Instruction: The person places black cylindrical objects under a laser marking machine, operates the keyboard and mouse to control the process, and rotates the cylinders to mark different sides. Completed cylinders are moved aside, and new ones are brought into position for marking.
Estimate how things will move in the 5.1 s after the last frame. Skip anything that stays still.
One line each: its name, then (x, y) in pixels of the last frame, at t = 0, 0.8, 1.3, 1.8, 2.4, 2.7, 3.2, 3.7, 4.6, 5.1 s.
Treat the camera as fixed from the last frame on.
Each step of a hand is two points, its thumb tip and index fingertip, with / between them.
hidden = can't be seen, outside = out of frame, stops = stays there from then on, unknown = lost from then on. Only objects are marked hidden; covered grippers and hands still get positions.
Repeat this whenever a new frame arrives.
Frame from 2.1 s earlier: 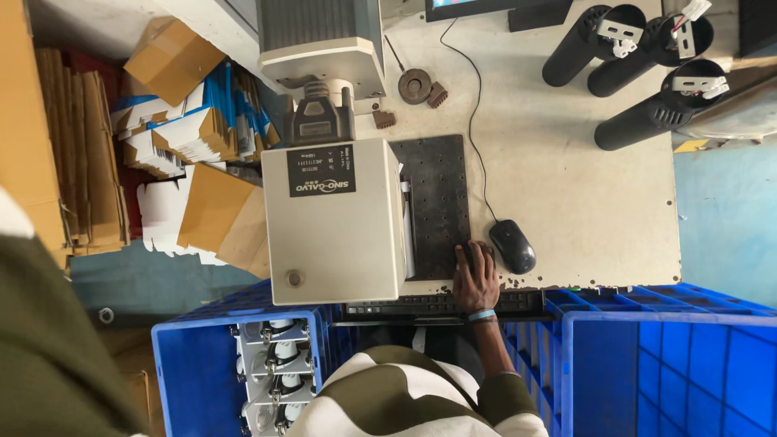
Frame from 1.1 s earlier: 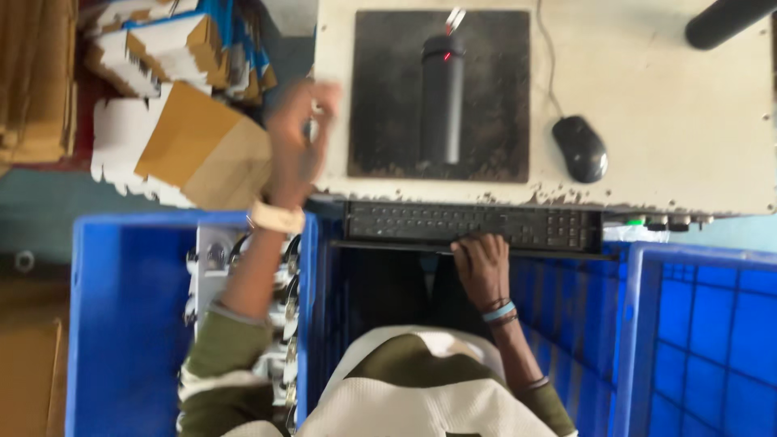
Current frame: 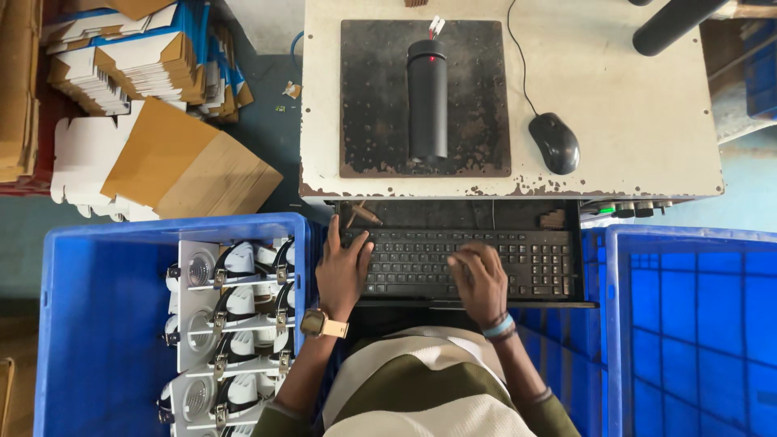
left hand: (370, 248)/(365, 236) (417, 184)/(398, 145) (415, 170)/(406, 139) (387, 210)/(375, 185) (351, 261)/(340, 244) (354, 261)/(343, 246) (352, 255)/(341, 243) (351, 254)/(340, 242) (357, 252)/(346, 239) (359, 249)/(348, 235)
right hand: (450, 261)/(457, 258) (434, 169)/(452, 130) (440, 181)/(452, 141) (474, 179)/(494, 143) (528, 156)/(537, 127) (536, 177)/(552, 160) (510, 296)/(519, 292) (501, 307)/(513, 301) (507, 284)/(525, 264) (507, 283)/(528, 259)

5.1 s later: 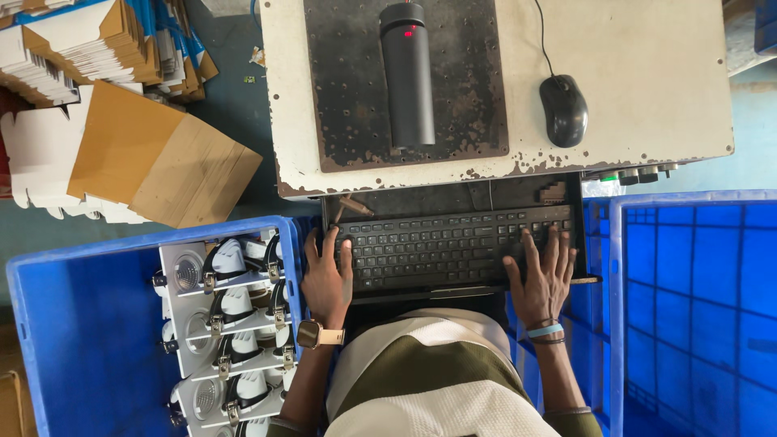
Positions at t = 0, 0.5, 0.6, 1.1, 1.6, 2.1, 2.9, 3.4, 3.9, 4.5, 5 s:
black wired mouse: (563, 110) (563, 110) (563, 108) (566, 102) (554, 106) (549, 106) (550, 105) (552, 106) (556, 103) (555, 105) (548, 107)
left hand: (349, 239)/(335, 224) (369, 218)/(355, 199) (361, 218)/(351, 203) (348, 243)/(340, 229) (348, 247)/(338, 229) (347, 244)/(341, 227) (348, 243)/(344, 226) (353, 247)/(349, 230) (356, 248)/(348, 231) (353, 245)/(338, 229) (348, 245)/(333, 229)
right hand: (507, 258)/(527, 231) (530, 154)/(564, 122) (530, 123)/(561, 85) (542, 108)/(549, 81) (532, 107)/(544, 78) (527, 110)/(538, 80) (529, 109)/(540, 78) (532, 110)/(540, 81) (539, 113)/(546, 85) (536, 114)/(544, 84) (528, 113)/(538, 83)

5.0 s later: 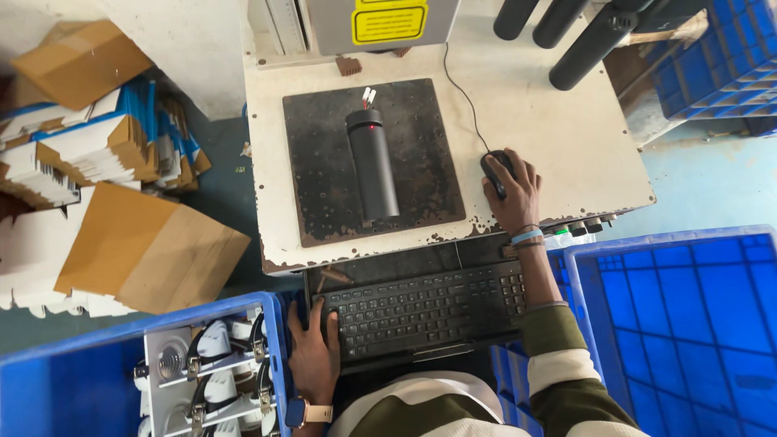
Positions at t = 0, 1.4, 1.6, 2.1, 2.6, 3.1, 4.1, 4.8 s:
right hand: (484, 181)/(487, 157) (481, 180)/(485, 157) (480, 181)/(484, 156) (479, 180)/(484, 156) (480, 179)/(484, 156) (480, 178)/(484, 155) (498, 300)/(502, 291) (490, 331)/(500, 323)

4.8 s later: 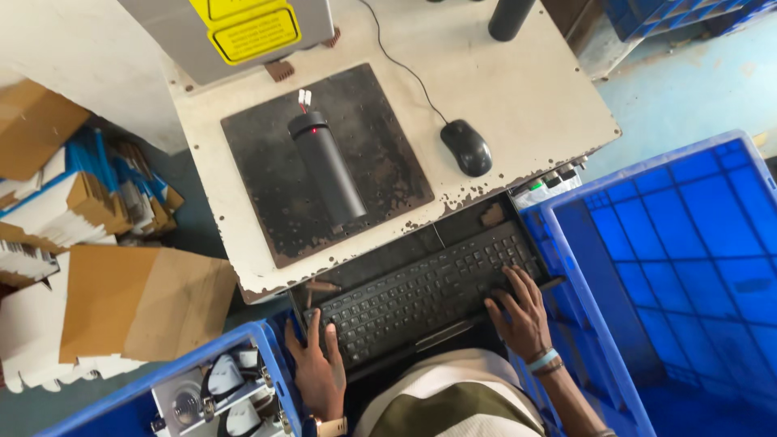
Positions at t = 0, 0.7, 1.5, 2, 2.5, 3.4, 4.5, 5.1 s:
right hand: (488, 302)/(495, 291) (486, 302)/(493, 292) (472, 305)/(475, 294) (438, 154)/(437, 126) (442, 151)/(436, 128) stops

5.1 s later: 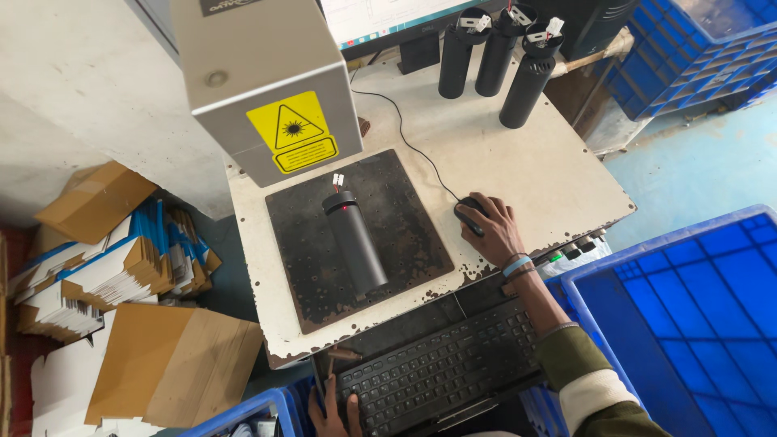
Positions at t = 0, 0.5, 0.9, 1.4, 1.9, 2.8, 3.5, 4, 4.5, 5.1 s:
left hand: (352, 389)/(330, 371) (352, 385)/(329, 367) (354, 387)/(334, 368) (362, 400)/(351, 379) (372, 398)/(356, 378) (361, 374)/(346, 358) (382, 287)/(344, 259) (376, 291)/(348, 260) stops
right hand: (463, 228)/(459, 208) (463, 228)/(459, 206) (463, 227)/(459, 205) (463, 225)/(459, 203) (478, 224)/(468, 205) (460, 231)/(458, 209) (405, 301)/(402, 255) (396, 284)/(388, 243) stops

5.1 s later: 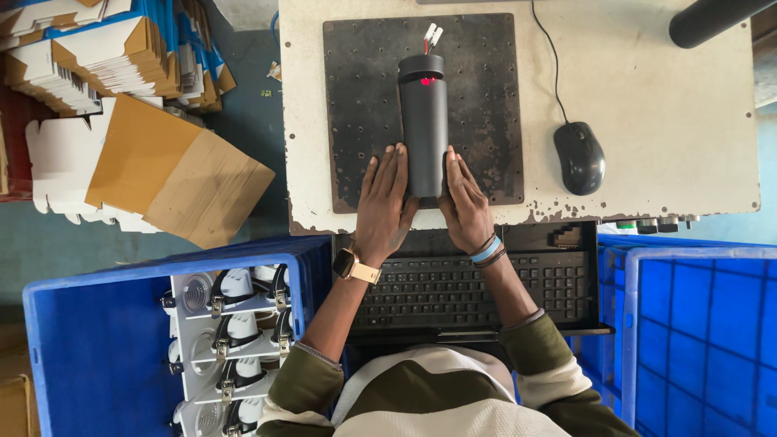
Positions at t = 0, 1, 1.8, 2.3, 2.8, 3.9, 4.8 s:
black cylinder with wires: (425, 127) (423, 151) (424, 130) (425, 125) stops
right hand: (443, 195)/(452, 152) (529, 313)/(535, 300) (522, 305)/(534, 285) (522, 304)/(537, 283) (525, 303)/(537, 284) (524, 302)/(536, 276) (524, 300)/(537, 272)

